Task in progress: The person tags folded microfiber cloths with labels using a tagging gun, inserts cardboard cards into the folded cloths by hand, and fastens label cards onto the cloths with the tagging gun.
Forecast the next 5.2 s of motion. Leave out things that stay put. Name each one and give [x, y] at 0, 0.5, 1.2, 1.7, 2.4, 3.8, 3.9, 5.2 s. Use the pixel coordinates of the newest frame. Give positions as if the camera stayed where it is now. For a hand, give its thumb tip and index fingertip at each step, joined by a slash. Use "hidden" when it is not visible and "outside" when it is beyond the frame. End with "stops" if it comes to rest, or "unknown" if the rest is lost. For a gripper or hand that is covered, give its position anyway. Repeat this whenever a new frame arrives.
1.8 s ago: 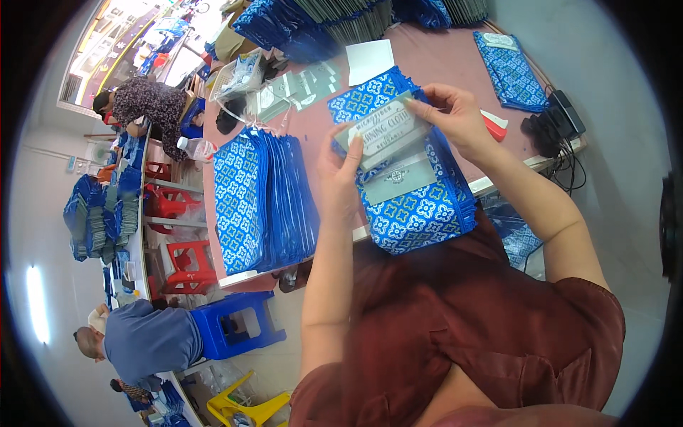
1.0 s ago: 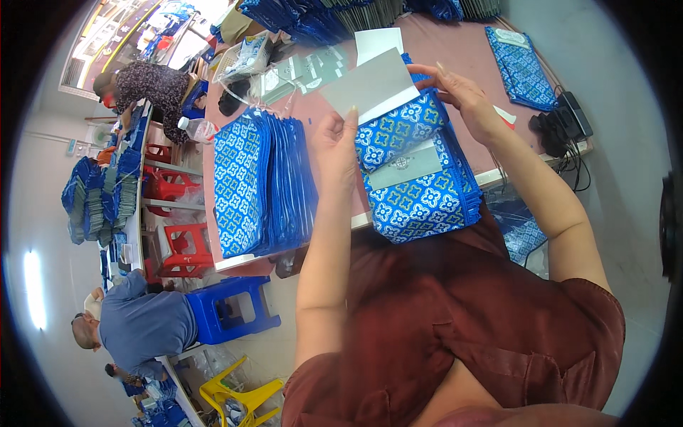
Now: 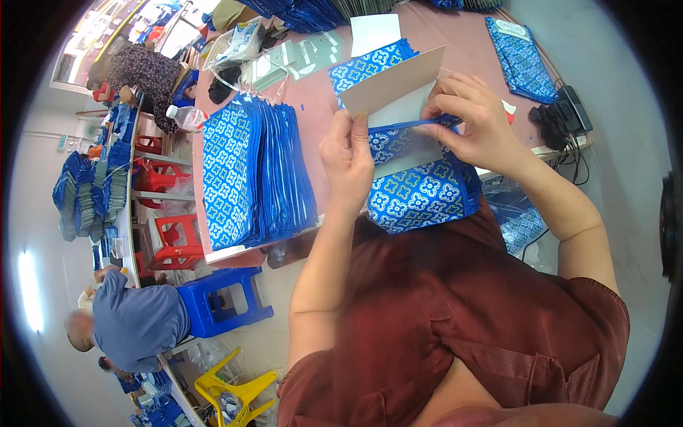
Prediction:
grey cleaning cloth label card: [391, 84] [385, 86] [382, 89] [380, 94] [367, 93] [384, 90] [384, 91] [393, 108]
left hand: [365, 114]/[367, 116] [360, 118]/[363, 112] [353, 119]/[359, 109] [369, 122]/[369, 109] [360, 125]/[358, 108] [358, 129]/[352, 114] [358, 129]/[353, 115] [374, 125]/[365, 108]
right hand: [425, 135]/[436, 120] [423, 121]/[433, 109] [418, 112]/[427, 101] [411, 111]/[419, 100] [423, 95]/[432, 85] [419, 99]/[425, 93] [420, 99]/[424, 93] [416, 93]/[413, 84]

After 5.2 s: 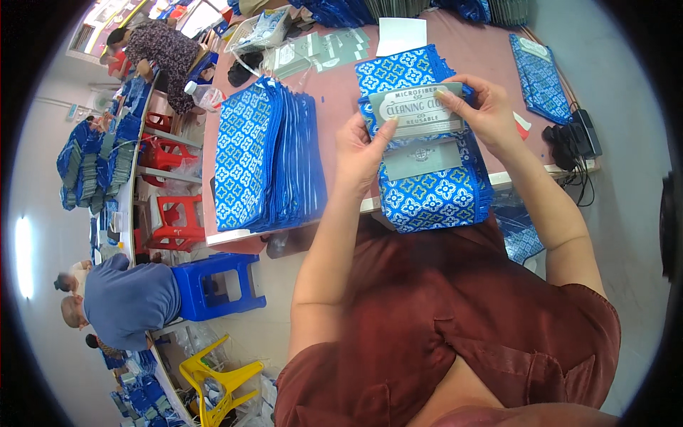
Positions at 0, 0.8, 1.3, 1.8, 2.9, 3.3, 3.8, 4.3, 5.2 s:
grey cleaning cloth label card: [416, 109] [396, 97] [403, 99] [403, 101] [413, 115] [411, 113] [412, 114] [418, 114] [442, 76]
blue patterned folded microfiber cloth: [419, 138] [411, 128] [419, 129] [411, 131] [425, 140] [423, 140] [425, 139] [427, 138] [435, 122]
red tagging gun: [520, 127] [497, 109] [532, 82] [478, 74] [487, 126] [482, 127] [481, 126] [481, 125] [490, 104]
left hand: [396, 123]/[388, 105] [385, 117]/[377, 103] [390, 121]/[384, 110] [389, 125]/[383, 112] [426, 120]/[423, 106] [428, 119]/[424, 106] [429, 117]/[427, 102] [426, 117]/[426, 98] [438, 95]/[433, 66]
right hand: [441, 97]/[438, 88] [510, 117]/[518, 102] [520, 94]/[519, 92] [445, 98]/[453, 83] [474, 140]/[474, 123] [471, 140]/[470, 122] [471, 138]/[469, 122] [470, 137]/[470, 125] [469, 117]/[478, 111]

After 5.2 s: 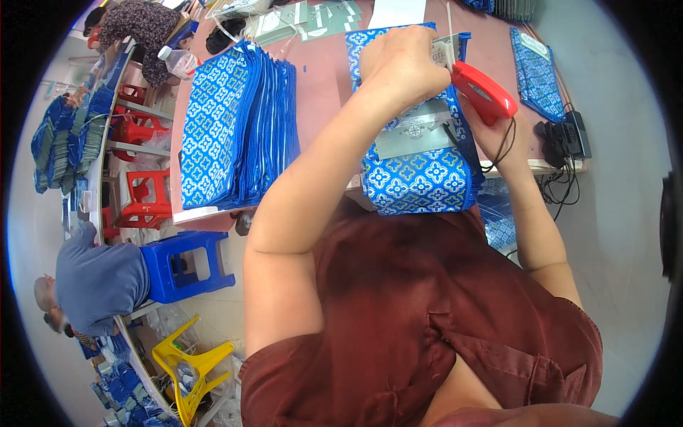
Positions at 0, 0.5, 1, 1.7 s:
grey cleaning cloth label card: [438, 56] [404, 40] [423, 60] [402, 46]
blue patterned folded microfiber cloth: [425, 101] [419, 82] [414, 95] [396, 88]
red tagging gun: [483, 91] [517, 102] [503, 54] [451, 96]
left hand: [431, 74]/[429, 45] [402, 57]/[389, 25] [410, 74]/[396, 50] [380, 80]/[372, 74]
right hand: [460, 100]/[469, 96] [482, 110]/[483, 97] [461, 59]/[467, 42] [426, 105]/[431, 92]

